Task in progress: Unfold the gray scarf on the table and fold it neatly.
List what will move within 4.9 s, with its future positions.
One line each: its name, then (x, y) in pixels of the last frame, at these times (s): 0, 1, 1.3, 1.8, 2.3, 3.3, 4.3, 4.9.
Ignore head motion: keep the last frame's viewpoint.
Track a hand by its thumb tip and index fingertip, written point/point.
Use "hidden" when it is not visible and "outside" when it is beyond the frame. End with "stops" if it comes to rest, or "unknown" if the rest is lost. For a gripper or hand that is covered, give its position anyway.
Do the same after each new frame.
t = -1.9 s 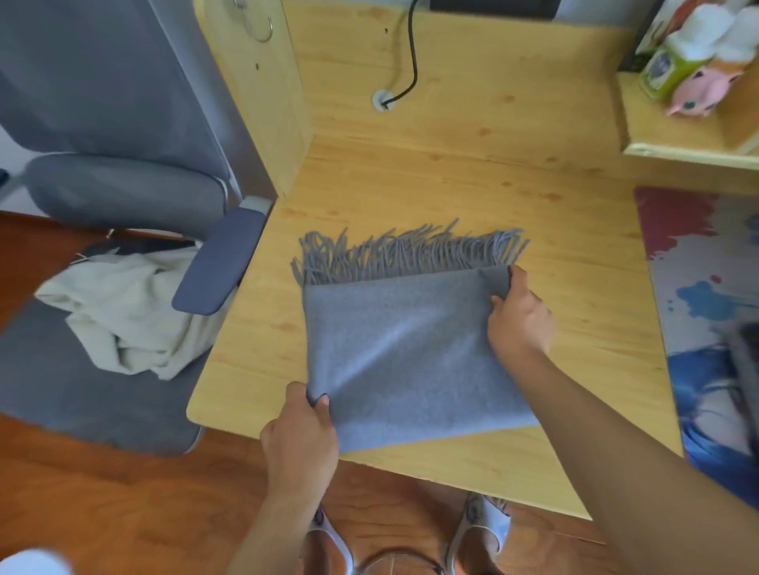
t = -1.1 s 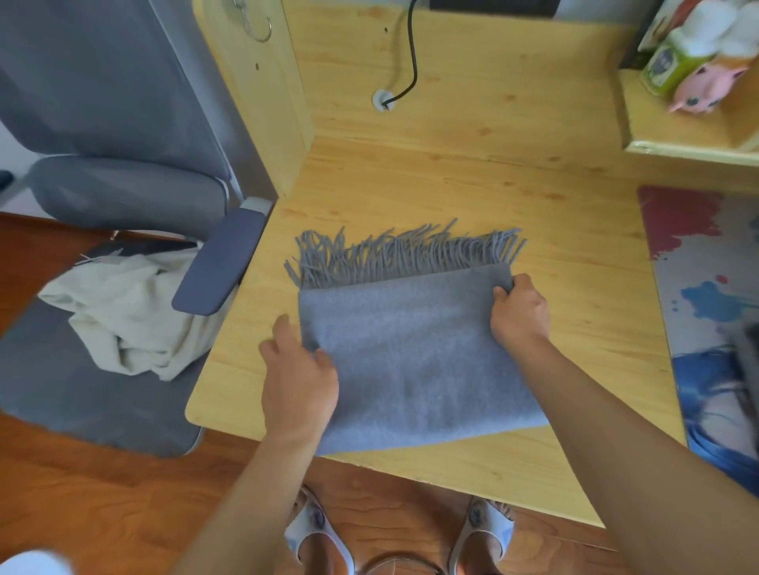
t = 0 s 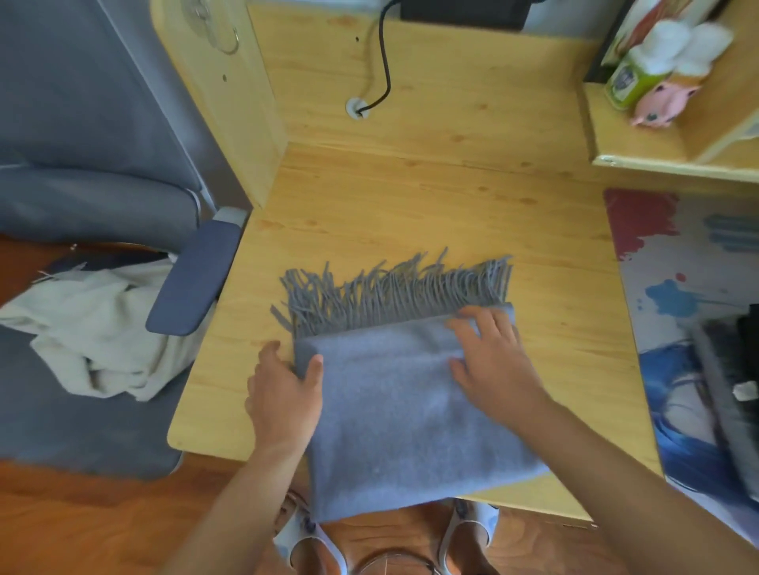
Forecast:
gray fringed scarf: (409, 391) (415, 383) (409, 383) (437, 410) (430, 397) (426, 387) (431, 421) (418, 404)
left hand: (316, 356)/(282, 345) (401, 402)/(392, 359) (391, 431)/(373, 377) (446, 409)/(448, 367) (425, 363)/(403, 329) (439, 516)/(444, 440) (382, 536)/(389, 509) (333, 448)/(321, 473)
right hand: (453, 362)/(453, 327) (435, 368)/(442, 329) (465, 369)/(472, 333) (468, 385)/(474, 348) (460, 360)/(466, 329) (464, 393)/(468, 349) (504, 502)/(483, 462) (444, 466)/(438, 408)

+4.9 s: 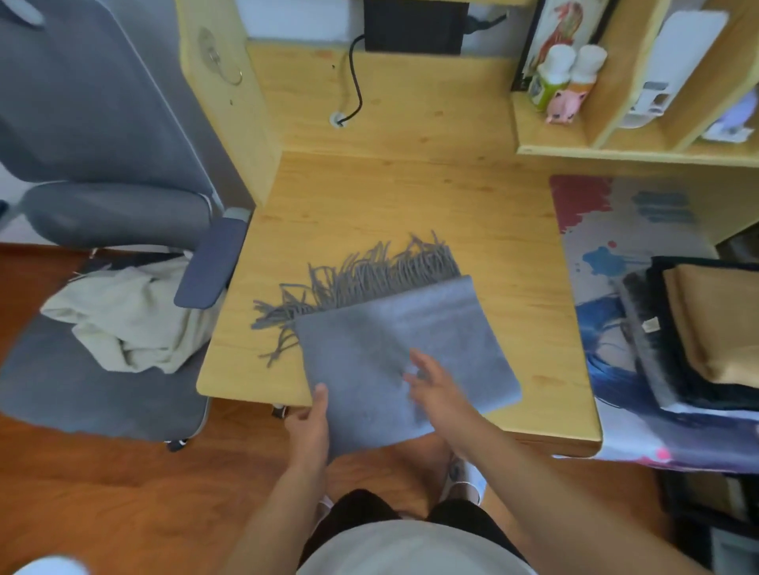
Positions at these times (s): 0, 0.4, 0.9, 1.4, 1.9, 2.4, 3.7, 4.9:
gray fringed scarf: (394, 350) (385, 356) (395, 349) (383, 350) (421, 334) (418, 351) (484, 382) (410, 355)
left hand: (327, 383)/(320, 411) (339, 385)/(340, 380) (336, 368)/(335, 344) (325, 361)/(323, 339) (458, 374)/(436, 332) (380, 423)/(355, 381) (445, 277)/(438, 258) (330, 311)/(328, 314)
right hand: (415, 394)/(410, 352) (385, 347)/(384, 305) (414, 438)/(402, 385) (393, 453)/(387, 401) (446, 349)/(439, 351) (441, 374)/(444, 344) (502, 262)/(513, 202) (430, 313)/(437, 302)

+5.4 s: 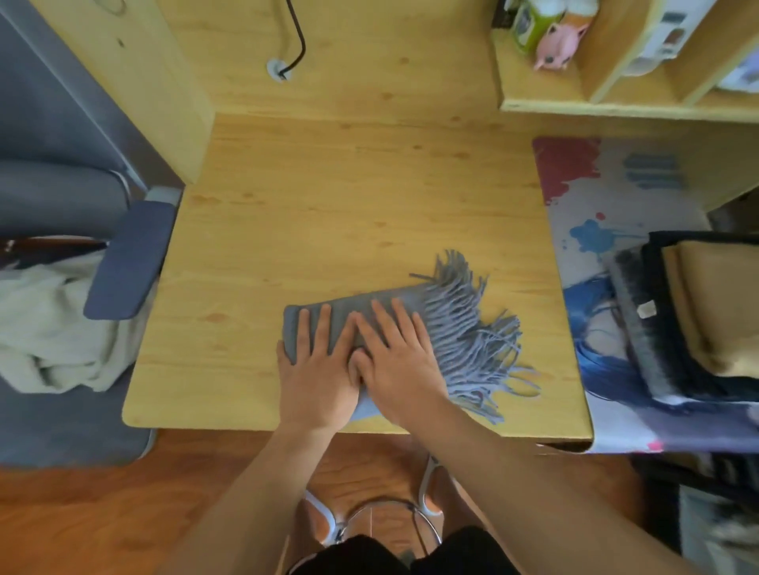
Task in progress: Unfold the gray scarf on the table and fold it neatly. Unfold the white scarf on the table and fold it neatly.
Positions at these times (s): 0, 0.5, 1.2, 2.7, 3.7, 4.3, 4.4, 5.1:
gray fringed scarf: (385, 350) (396, 346) outside (690, 312) hidden hidden hidden hidden
white fringed scarf: (59, 326) (59, 326) (59, 326) (59, 326) (59, 326) (59, 326) (36, 327) outside
left hand: (360, 354)/(350, 315) (341, 332)/(332, 294) outside outside/(750, 265) (337, 275)/(341, 282) (64, 397)/(67, 402) (80, 386)/(92, 391) outside
right hand: (357, 351)/(362, 309) (411, 379)/(417, 312) outside outside (433, 227)/(407, 211) (80, 332)/(66, 311) (98, 337)/(83, 311) outside

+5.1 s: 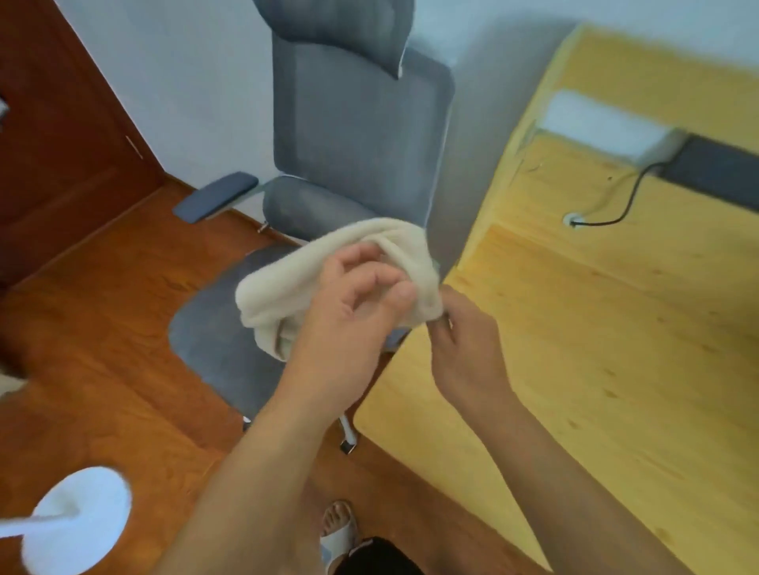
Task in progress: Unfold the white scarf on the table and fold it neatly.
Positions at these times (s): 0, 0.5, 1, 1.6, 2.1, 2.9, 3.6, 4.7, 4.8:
white fringed scarf: (332, 267) outside outside outside outside outside outside outside outside
left hand: (417, 286)/(422, 278) outside outside outside outside outside outside (632, 442)/(647, 456) (541, 391)/(546, 412)
right hand: (422, 293)/(404, 300) outside unknown

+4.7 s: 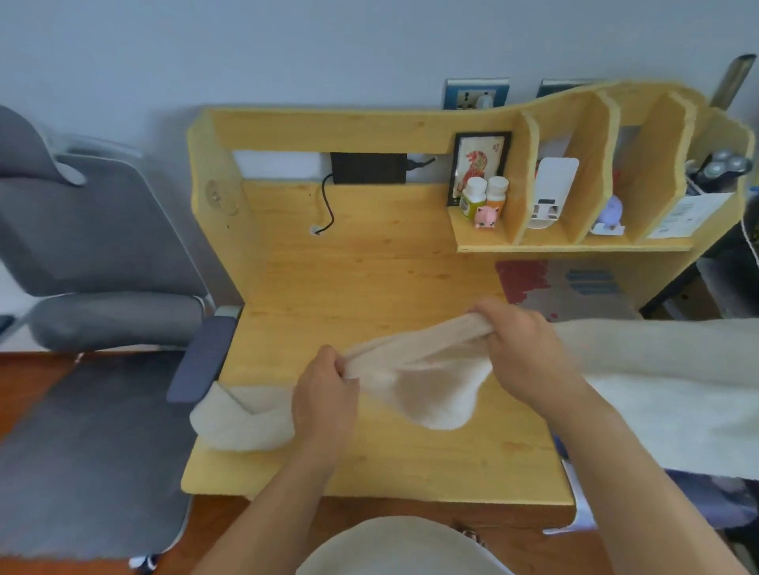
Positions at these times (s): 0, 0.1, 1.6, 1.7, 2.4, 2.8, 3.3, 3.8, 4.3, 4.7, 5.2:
white fringed scarf: (463, 368) (464, 364) (443, 407) (442, 405) (469, 405) (411, 368) (382, 359) (382, 387) (373, 404) (442, 416) (490, 427)
left hand: (338, 375)/(337, 379) (275, 375)/(272, 389) (294, 415)/(284, 424) (241, 425)/(234, 443) (305, 429)/(297, 445) (76, 316)/(98, 305) (64, 390)/(61, 379) (162, 425)/(192, 439) (100, 403)/(112, 397) (334, 376)/(322, 390) (431, 456)/(424, 437)
right hand: (495, 334)/(461, 321) (510, 317)/(481, 302) (425, 356)/(384, 346) (414, 344)/(387, 348) (428, 322)/(447, 347) (445, 313)/(427, 314) (445, 389)/(421, 359) (385, 463)/(371, 426) (360, 486)/(349, 454) (383, 455)/(374, 438) (655, 511)/(648, 498)

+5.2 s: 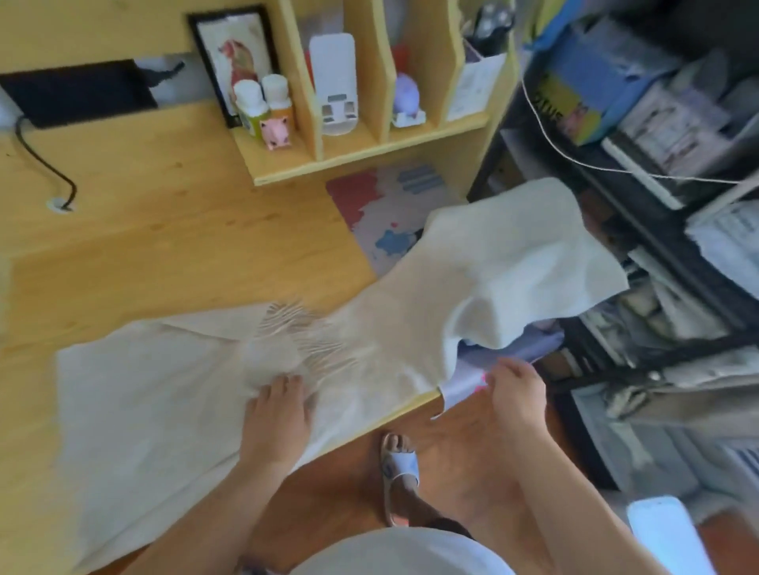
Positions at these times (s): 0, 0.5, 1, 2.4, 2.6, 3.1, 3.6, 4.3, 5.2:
white fringed scarf: (356, 362) (359, 359) (257, 399) (220, 429) (245, 403) (249, 407) (235, 414) (225, 440) (223, 446)
left hand: (305, 417)/(293, 401) (261, 354)/(266, 370) (57, 413)/(61, 415) (41, 456)/(54, 442) (69, 446)/(82, 430) (40, 482)/(50, 460) (39, 469)/(56, 450) (102, 394)/(120, 409) (102, 416)/(131, 416)
right hand: (497, 377)/(491, 368) (563, 289)/(571, 293) (296, 365)/(271, 328) (161, 352)/(171, 355) (161, 412)/(172, 399) (181, 468)/(192, 402) (168, 357)/(158, 355) (132, 382)/(111, 375) (137, 400)/(106, 394)

